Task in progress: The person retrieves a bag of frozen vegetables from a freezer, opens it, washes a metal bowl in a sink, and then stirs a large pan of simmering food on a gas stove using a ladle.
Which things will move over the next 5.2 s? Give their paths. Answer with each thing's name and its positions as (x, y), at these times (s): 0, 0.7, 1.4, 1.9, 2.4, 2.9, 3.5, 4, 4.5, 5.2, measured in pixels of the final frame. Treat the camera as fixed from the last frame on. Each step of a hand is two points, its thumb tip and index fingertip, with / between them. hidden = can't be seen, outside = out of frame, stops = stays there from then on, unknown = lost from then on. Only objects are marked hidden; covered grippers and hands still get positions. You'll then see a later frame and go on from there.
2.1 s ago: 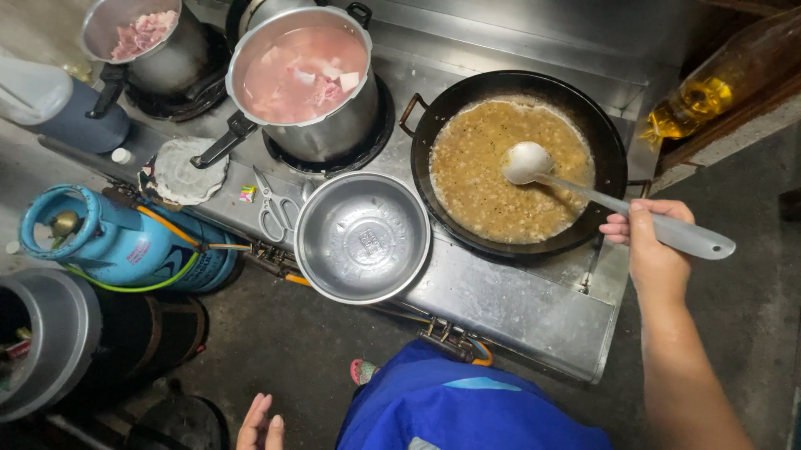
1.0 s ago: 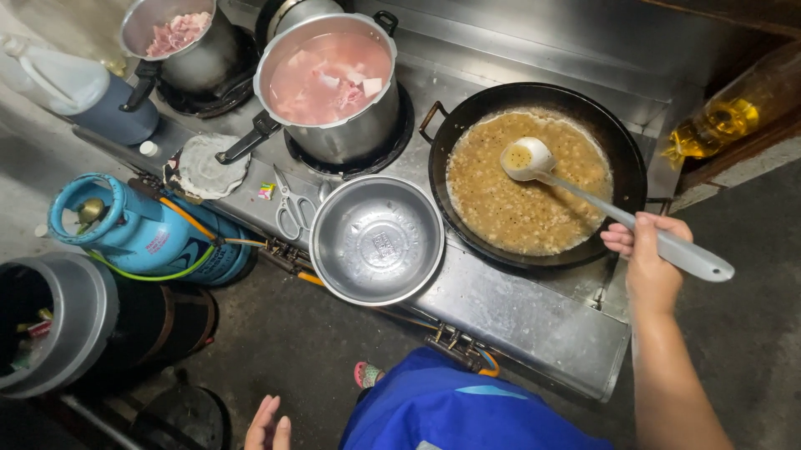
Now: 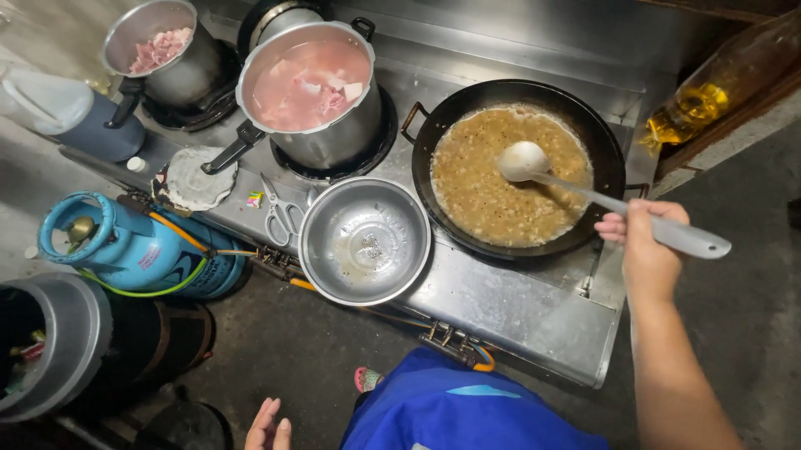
grey long-handled ladle: (601, 200) (596, 181) (579, 172) (474, 262) (578, 194) (572, 179) (563, 171) (558, 167) (471, 243) (581, 161)
left hand: (285, 420)/(277, 403) (285, 430)/(276, 413) (283, 431)/(274, 415) (286, 425)/(277, 409) (286, 424)/(276, 407) (284, 430)/(276, 412) (281, 433)/(272, 416) stops
right hand: (637, 201)/(640, 207) (628, 180)/(635, 184) (616, 178)/(618, 181) (503, 301)/(494, 288) (609, 196)/(613, 199) (604, 177)/(610, 182) (591, 167)/(596, 171) (589, 167)/(593, 170) (511, 277)/(499, 268) (612, 158)/(615, 163)

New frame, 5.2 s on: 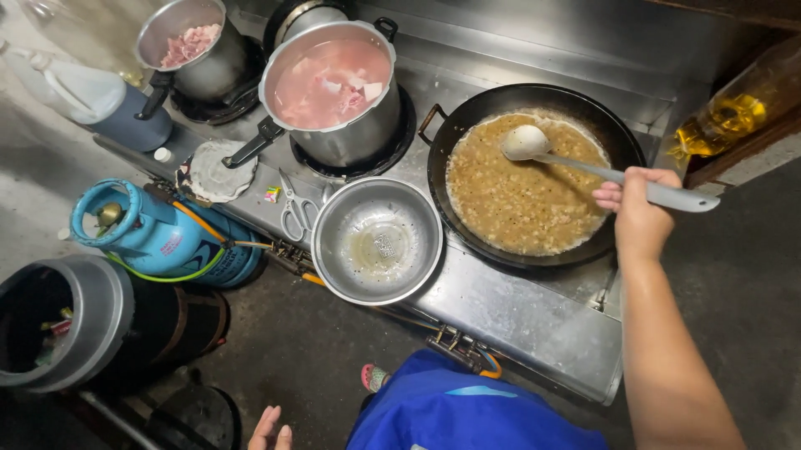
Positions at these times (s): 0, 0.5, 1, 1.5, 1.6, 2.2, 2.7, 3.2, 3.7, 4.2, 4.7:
grey long-handled ladle: (601, 171) (593, 162) (587, 156) (584, 155) (583, 155) (468, 247) (610, 236) (630, 236) (619, 224) (608, 212) (549, 234)
left hand: (286, 424)/(278, 409) (285, 431)/(276, 415) (286, 437)/(277, 420) (288, 434)/(279, 420) (288, 434)/(279, 419) (296, 428)/(289, 409) (301, 419)/(293, 401) (300, 418)/(293, 399) (299, 421)/(291, 403) stops
right hand: (634, 170)/(637, 175) (624, 156)/(629, 162) (617, 148)/(622, 156) (617, 153)/(619, 158) (617, 156)/(619, 160) (512, 300)/(501, 284) (661, 243)/(667, 245) (676, 235)/(680, 239) (664, 222)/(669, 230) (653, 213)/(658, 219) (589, 254)/(590, 249)

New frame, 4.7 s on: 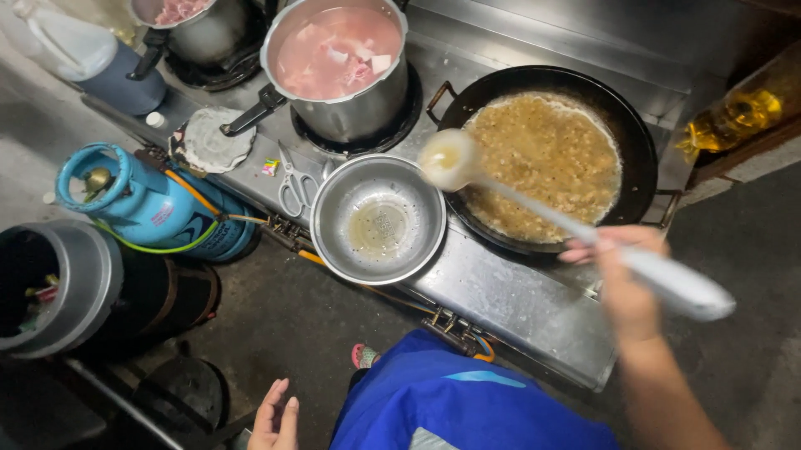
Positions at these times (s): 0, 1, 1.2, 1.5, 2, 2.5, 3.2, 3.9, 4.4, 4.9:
grey long-handled ladle: (559, 220) (662, 227) (657, 223) (649, 218) (648, 214) (658, 211) (626, 189) (593, 157) (590, 179) (626, 174)
right hand: (600, 242)/(601, 237) (712, 228)/(717, 238) (703, 223)/(712, 233) (695, 220)/(701, 229) (693, 216)/(694, 226) (706, 213)/(713, 222) (663, 192)/(669, 194) (622, 150)/(629, 157) (627, 186)/(633, 184) (658, 171)/(665, 177)

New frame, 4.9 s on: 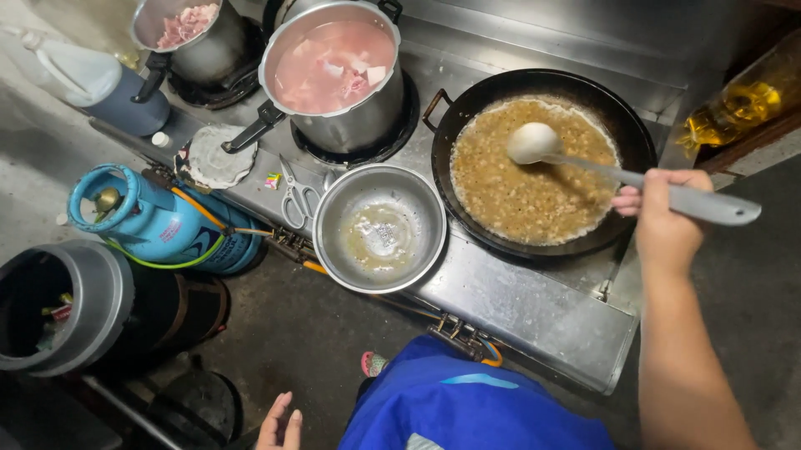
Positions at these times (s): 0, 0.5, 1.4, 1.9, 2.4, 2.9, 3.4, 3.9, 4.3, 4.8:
grey long-handled ladle: (621, 175) (613, 155) (600, 162) (628, 192) (670, 252) (657, 245) (644, 233) (642, 232) (609, 238) (656, 220)
right hand: (652, 170)/(660, 176) (648, 144)/(654, 153) (638, 158)/(645, 162) (666, 195)/(674, 195) (743, 250)/(739, 254) (729, 246)/(730, 252) (701, 233)/(706, 237) (696, 228)/(699, 232) (653, 244)/(659, 245) (708, 220)/(718, 228)

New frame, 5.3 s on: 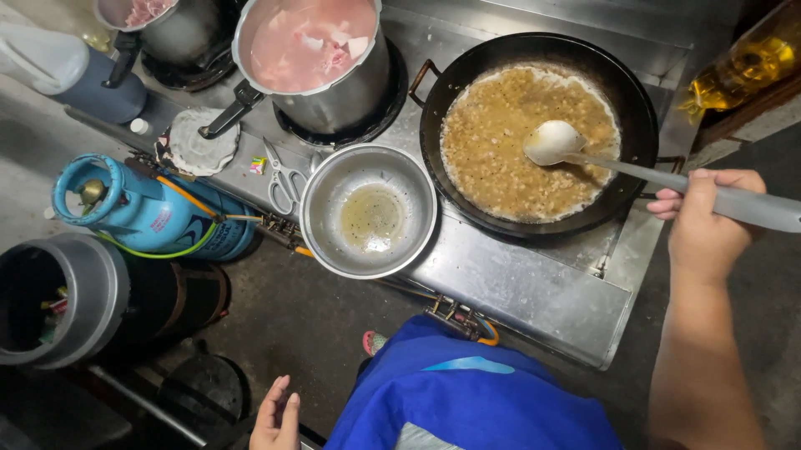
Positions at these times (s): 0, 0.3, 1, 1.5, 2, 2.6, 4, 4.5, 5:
grey long-handled ladle: (653, 175) (643, 169) (546, 209) (635, 182) (630, 175) (625, 175) (573, 131) (573, 166) (616, 209)
left hand: (295, 398)/(286, 380) (295, 397)/(285, 379) (295, 390)/(287, 374) (291, 391)/(282, 375) (289, 398)/(281, 381) (282, 398)/(272, 381) (286, 402)/(279, 385) (325, 281)/(309, 273) (328, 255)/(322, 248)
right hand: (705, 171)/(714, 180) (696, 168)/(702, 176) (592, 222)/(587, 219) (684, 180)/(688, 186) (677, 171)/(681, 178) (673, 175)/(677, 182) (608, 121)/(613, 129) (617, 171)/(614, 174) (660, 230)/(661, 228)

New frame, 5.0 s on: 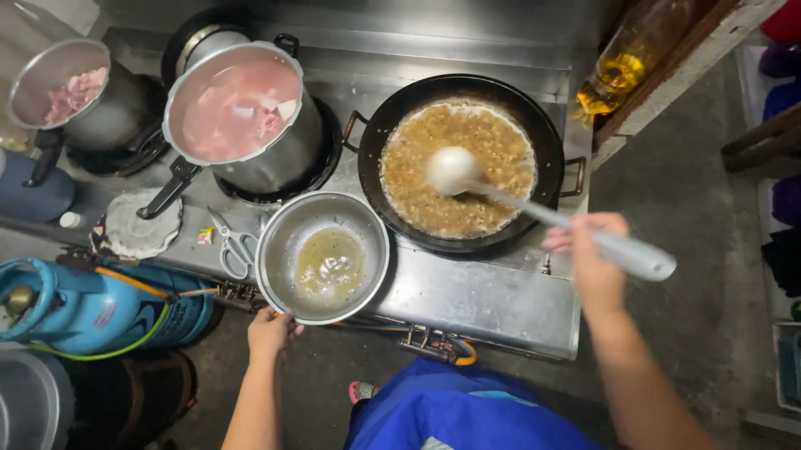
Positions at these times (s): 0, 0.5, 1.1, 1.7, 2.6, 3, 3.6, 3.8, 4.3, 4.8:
grey long-handled ladle: (538, 211) (566, 167) (558, 171) (586, 205) (550, 215) (556, 216) (561, 212) (554, 210) (552, 207) (488, 245)
left hand: (292, 310)/(285, 305) (291, 310)/(288, 303) (291, 308)/(288, 301) (286, 308)/(282, 300) (283, 315)/(278, 310) (283, 317)/(279, 311) (281, 321)/(277, 315) (280, 321)/(277, 316) (279, 324)/(276, 318) (288, 321)/(285, 316)
right hand: (576, 222)/(578, 220) (601, 161)/(604, 168) (598, 169)/(604, 174) (626, 210)/(633, 209) (594, 204)/(595, 207) (594, 212)/(594, 214) (601, 204)/(604, 206) (593, 202)/(595, 206) (591, 201)/(595, 203) (518, 261)/(517, 258)

